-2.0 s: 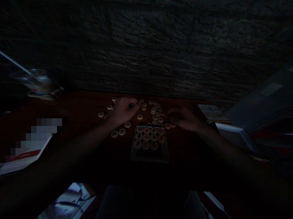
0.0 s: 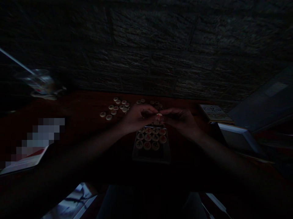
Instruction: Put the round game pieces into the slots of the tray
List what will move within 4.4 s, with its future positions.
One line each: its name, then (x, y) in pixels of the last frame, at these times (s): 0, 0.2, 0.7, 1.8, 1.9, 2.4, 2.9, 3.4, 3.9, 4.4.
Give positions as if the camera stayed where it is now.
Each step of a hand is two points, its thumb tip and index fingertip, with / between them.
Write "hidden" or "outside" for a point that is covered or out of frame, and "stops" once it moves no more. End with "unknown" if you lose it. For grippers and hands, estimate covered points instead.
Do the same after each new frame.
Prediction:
left hand: (160, 117)/(160, 116) (160, 118)/(160, 115) (161, 121)/(163, 116) (159, 114)/(162, 110) (161, 116)/(163, 110) (166, 123)/(168, 114) (164, 118)/(165, 111) (162, 112)/(161, 109) (165, 118)/(165, 112) (162, 114)/(162, 108)

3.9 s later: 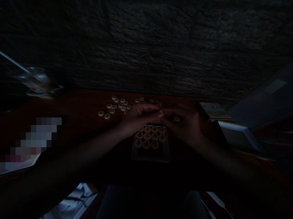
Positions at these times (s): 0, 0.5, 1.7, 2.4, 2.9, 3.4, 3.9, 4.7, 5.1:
left hand: (164, 116)/(164, 111) (162, 113)/(161, 106) (163, 114)/(163, 109) (161, 113)/(162, 111) (164, 117)/(164, 111) (165, 121)/(165, 112) (163, 114)/(164, 110) (166, 117)/(163, 113) (162, 111)/(163, 107)

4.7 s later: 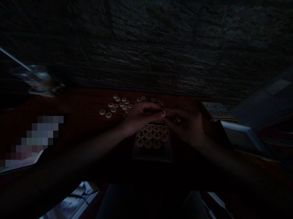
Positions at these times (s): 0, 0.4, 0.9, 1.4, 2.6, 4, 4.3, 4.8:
round wooden chess piece with red character: (164, 113) (163, 111) (166, 110) (164, 140) (163, 143) (164, 146) stops
round wooden chess piece with red character: hidden hidden hidden hidden hidden hidden (181, 114) (171, 108)
left hand: (169, 116)/(165, 112) (165, 110)/(165, 106) (160, 106)/(162, 106) (158, 105)/(161, 109) (159, 107)/(162, 110) (146, 100)/(149, 103) (146, 101)/(149, 104) (153, 104)/(155, 107)
right hand: (162, 119)/(160, 113) (164, 116)/(162, 110) (165, 116)/(165, 110) (170, 147)/(165, 144) (169, 150)/(166, 153) (180, 121)/(174, 121) (181, 116)/(179, 117) (168, 111)/(169, 102)

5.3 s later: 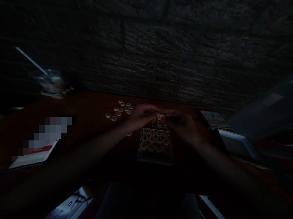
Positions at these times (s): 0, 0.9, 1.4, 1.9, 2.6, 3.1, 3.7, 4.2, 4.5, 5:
left hand: (161, 116)/(162, 113) (165, 122)/(166, 115) (165, 120)/(165, 115) (168, 126)/(168, 118) (166, 120)/(167, 116) (167, 125)/(168, 116) (166, 122)/(167, 113) (165, 119)/(168, 115) (169, 124)/(171, 119) (166, 118)/(167, 113)
right hand: (160, 121)/(160, 114) (162, 117)/(162, 120) (163, 120)/(162, 118) (163, 119)/(163, 121) (162, 118)/(162, 121) (163, 119)/(163, 121) (164, 120)/(163, 118) (161, 121)/(163, 121) (164, 118)/(164, 121) (163, 120)/(163, 118)

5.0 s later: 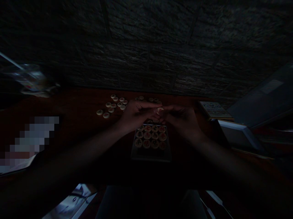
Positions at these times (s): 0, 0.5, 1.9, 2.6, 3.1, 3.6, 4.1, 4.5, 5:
left hand: (161, 111)/(163, 106) (163, 113)/(164, 107) (164, 114)/(164, 105) (162, 116)/(161, 108) (163, 116)/(162, 107) (161, 110)/(160, 110) (162, 112)/(160, 111) (166, 118)/(162, 112) (163, 111)/(162, 109)
right hand: (158, 114)/(159, 112) (159, 110)/(158, 113) (162, 108)/(162, 108) (158, 115)/(159, 107) (162, 109)/(161, 105) (161, 110)/(160, 109) (158, 115)/(161, 108) (159, 111)/(161, 108) (160, 114)/(162, 107)

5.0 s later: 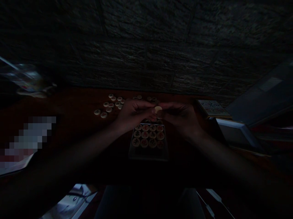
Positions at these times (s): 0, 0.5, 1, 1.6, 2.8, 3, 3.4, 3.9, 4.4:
left hand: (161, 110)/(160, 108) (162, 112)/(161, 109) (160, 108)/(163, 107) (162, 113)/(164, 112) (155, 105)/(157, 109) (152, 102)/(155, 106) (134, 90)/(139, 93) (115, 47)/(125, 52) (143, 94)/(147, 98)
right hand: (157, 113)/(159, 106) (157, 110)/(159, 105) (158, 115)/(155, 107) (161, 118)/(155, 113) (168, 147)/(161, 149) (173, 140)/(167, 138) (172, 94)/(167, 95) (162, 110)/(158, 111) (157, 117)/(161, 117)

